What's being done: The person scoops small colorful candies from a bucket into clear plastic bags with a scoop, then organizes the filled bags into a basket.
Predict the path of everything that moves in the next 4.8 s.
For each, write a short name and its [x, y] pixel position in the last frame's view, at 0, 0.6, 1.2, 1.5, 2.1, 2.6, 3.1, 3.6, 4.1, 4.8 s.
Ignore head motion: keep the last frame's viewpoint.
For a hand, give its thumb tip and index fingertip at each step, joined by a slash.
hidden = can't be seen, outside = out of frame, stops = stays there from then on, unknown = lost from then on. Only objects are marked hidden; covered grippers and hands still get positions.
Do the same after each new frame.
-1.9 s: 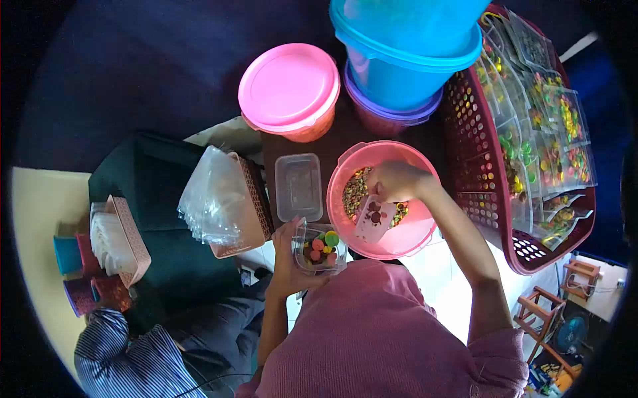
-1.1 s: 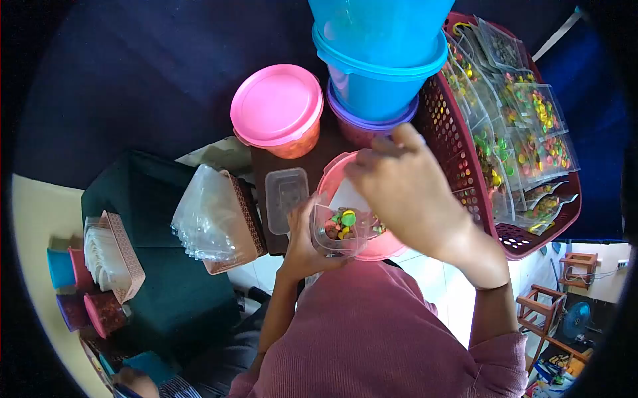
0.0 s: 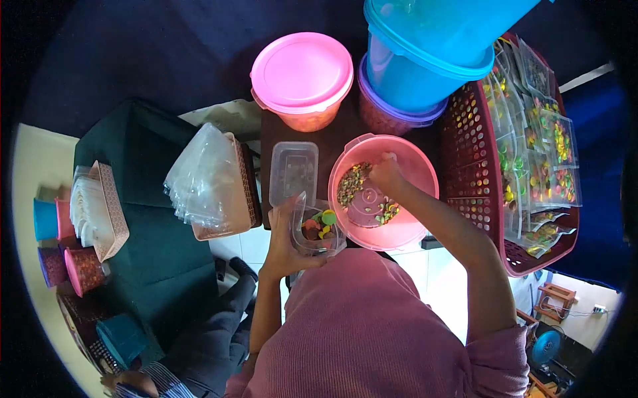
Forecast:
small translucent plastic scoop: [371, 196] [371, 211] [373, 202] [380, 183] [393, 198] hidden hidden hidden hidden hidden
clear zip bag of colorful candies: [318, 228] [321, 231] [321, 230] [335, 221] [343, 218] [365, 205] [361, 207] [349, 214] [355, 204] [355, 211]
left hand: [324, 259]/[297, 198] [324, 263]/[299, 201] [324, 262]/[303, 198] [335, 253]/[313, 188] [347, 252]/[321, 182] [388, 230]/[356, 152] [300, 232]/[307, 204] [308, 221]/[314, 204] [318, 225]/[321, 202] [309, 209]/[315, 199]
right hand: [375, 174]/[378, 178] [370, 200]/[371, 194] [384, 194]/[373, 188] [401, 175]/[404, 169] [412, 190]/[411, 183] [386, 215]/[390, 201] [409, 221]/[417, 216] [439, 358]/[393, 215] [461, 247]/[438, 120] [413, 188]/[410, 199]

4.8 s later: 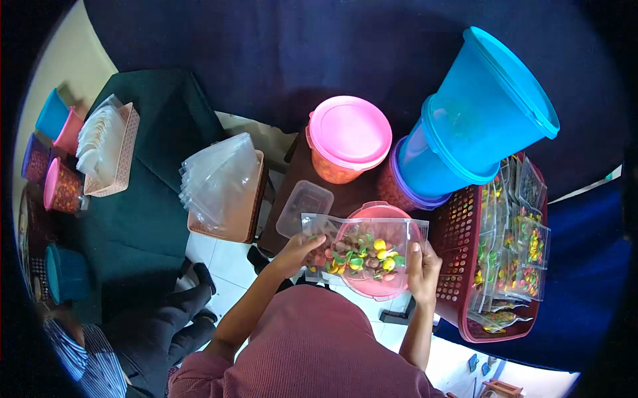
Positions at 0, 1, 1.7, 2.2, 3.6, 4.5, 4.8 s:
clear zip bag of colorful candies: [363, 253] [381, 264] [338, 244] [339, 266] [365, 249] [389, 255] [395, 256]
left hand: [325, 241]/[328, 235] [291, 217]/[321, 224] [298, 222]/[324, 222] [325, 247]/[355, 203] [359, 317]/[369, 229] [442, 251]/[328, 177] [420, 319]/[392, 193]
right hand: [414, 246]/[408, 254] [413, 236]/[400, 234] [382, 242]/[371, 248] [384, 247]/[372, 247] [402, 244]/[389, 240] [406, 242]/[395, 238] [408, 241]/[397, 239]

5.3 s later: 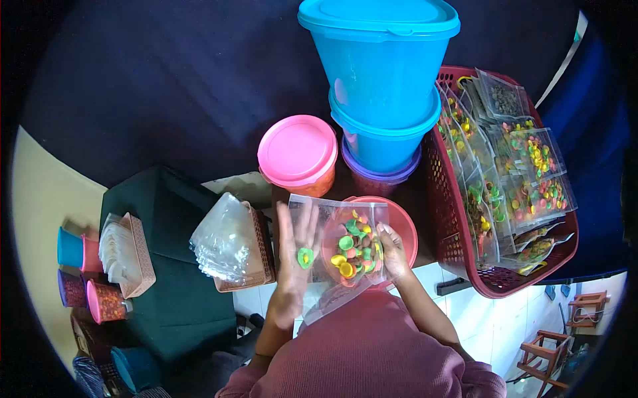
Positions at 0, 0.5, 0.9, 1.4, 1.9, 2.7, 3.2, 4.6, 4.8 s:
clear zip bag of colorful candies: [341, 253] [336, 242] [327, 247] [336, 243] [359, 246] [364, 240] [358, 239] [342, 240] [347, 239]
left hand: [299, 310]/[279, 202] [314, 279]/[270, 223] [313, 262]/[305, 255] [301, 269]/[279, 233] [315, 252]/[319, 249] [316, 237]/[336, 226] [334, 240]/[356, 225] [327, 274]/[328, 245] [336, 276]/[334, 251]
right hand: [381, 226]/[370, 232] [391, 222]/[379, 226] [379, 228]/[369, 235] [387, 224]/[378, 231] [401, 214]/[399, 226] [395, 215]/[399, 219] [376, 220]/[382, 216] [365, 261]/[365, 230] [358, 246]/[362, 231]

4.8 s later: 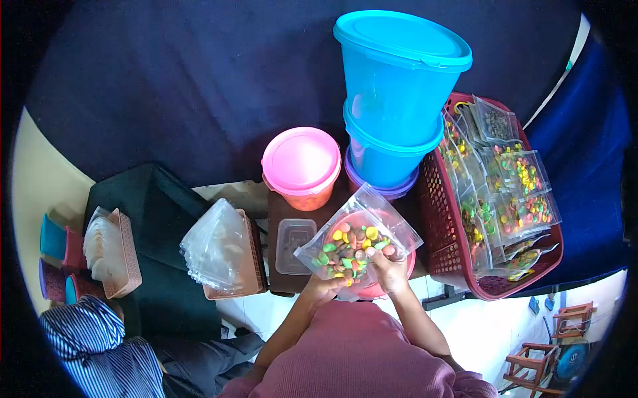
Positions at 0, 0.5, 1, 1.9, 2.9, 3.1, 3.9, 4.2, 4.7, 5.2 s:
clear zip bag of colorful candies: [356, 246] [341, 241] [347, 243] [353, 258] [369, 254] [371, 252] [366, 260] [356, 263] [344, 259] [348, 267]
left hand: [344, 282]/[342, 257] [337, 274]/[336, 246] [321, 262]/[341, 244] [329, 275]/[341, 256] [352, 275]/[352, 247] [356, 274]/[357, 248] [355, 282]/[360, 256] [348, 282]/[354, 259] [327, 280]/[337, 247] [319, 277]/[328, 262]
right hand: [368, 252]/[371, 237] [384, 247]/[381, 237] [392, 239]/[390, 237] [417, 280]/[407, 267] [416, 249]/[411, 242] [417, 246]/[412, 239] [402, 250]/[398, 243] [389, 250]/[385, 243] [377, 253]/[376, 226] [386, 240]/[387, 231]

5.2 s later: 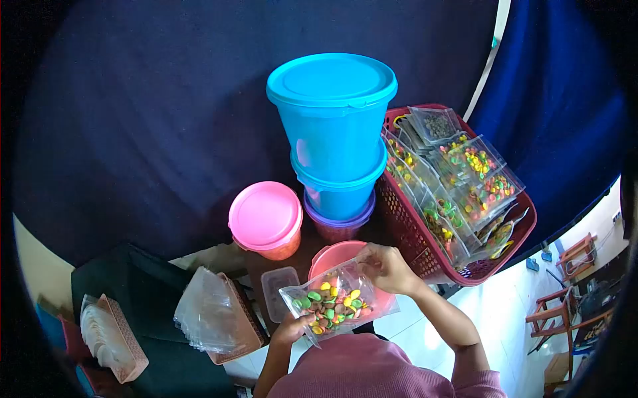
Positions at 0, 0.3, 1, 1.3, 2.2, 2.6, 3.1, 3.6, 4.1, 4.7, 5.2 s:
clear zip bag of colorful candies: [335, 300] [336, 293] [335, 290] [330, 287] [318, 292] [307, 293] [312, 291] [336, 296] [456, 314] [527, 285] [531, 222]
left hand: [313, 317]/[316, 301] [319, 309]/[319, 297] [320, 302]/[316, 290] [318, 300]/[310, 288] [300, 303]/[290, 291] [291, 304]/[282, 292] [292, 299]/[285, 285] [313, 302]/[304, 286] [433, 324]/[432, 312] [479, 331]/[486, 294] [454, 227]/[451, 223]
right hand: [360, 269]/[359, 260] [364, 259]/[364, 255] [363, 262]/[357, 241] [364, 270]/[349, 235] [335, 257]/[331, 259] [339, 280]/[332, 272] [348, 304]/[346, 299] [379, 322]/[376, 316] [490, 318]/[482, 326] [531, 299]/[529, 281] [528, 238]/[536, 211]

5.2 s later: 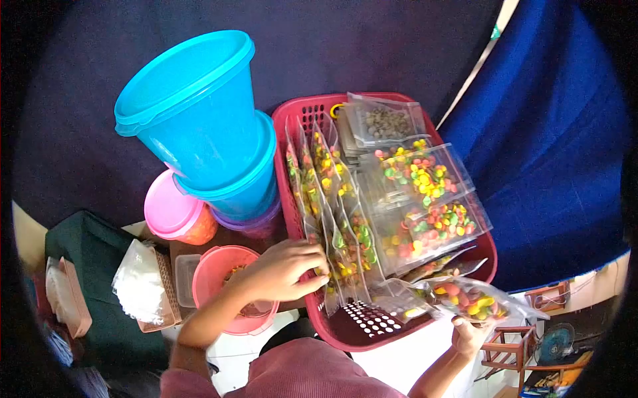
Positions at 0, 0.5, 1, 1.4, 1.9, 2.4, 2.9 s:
clear zip bag of colorful candies: [467, 301] [494, 252] [374, 256] [351, 240] [377, 247] [432, 233] [360, 258]
left hand: [324, 281]/[324, 272] [330, 263]/[327, 259] [363, 283]/[368, 256] [348, 258]/[345, 239] [365, 250]/[364, 250] [317, 257]/[327, 255] [342, 230]/[350, 234]
right hand: [448, 326]/[484, 286] [505, 268]/[503, 249] [376, 276]/[382, 250] [376, 286]/[382, 243] [384, 273]/[386, 249] [440, 254]/[454, 236] [359, 291]/[378, 259]

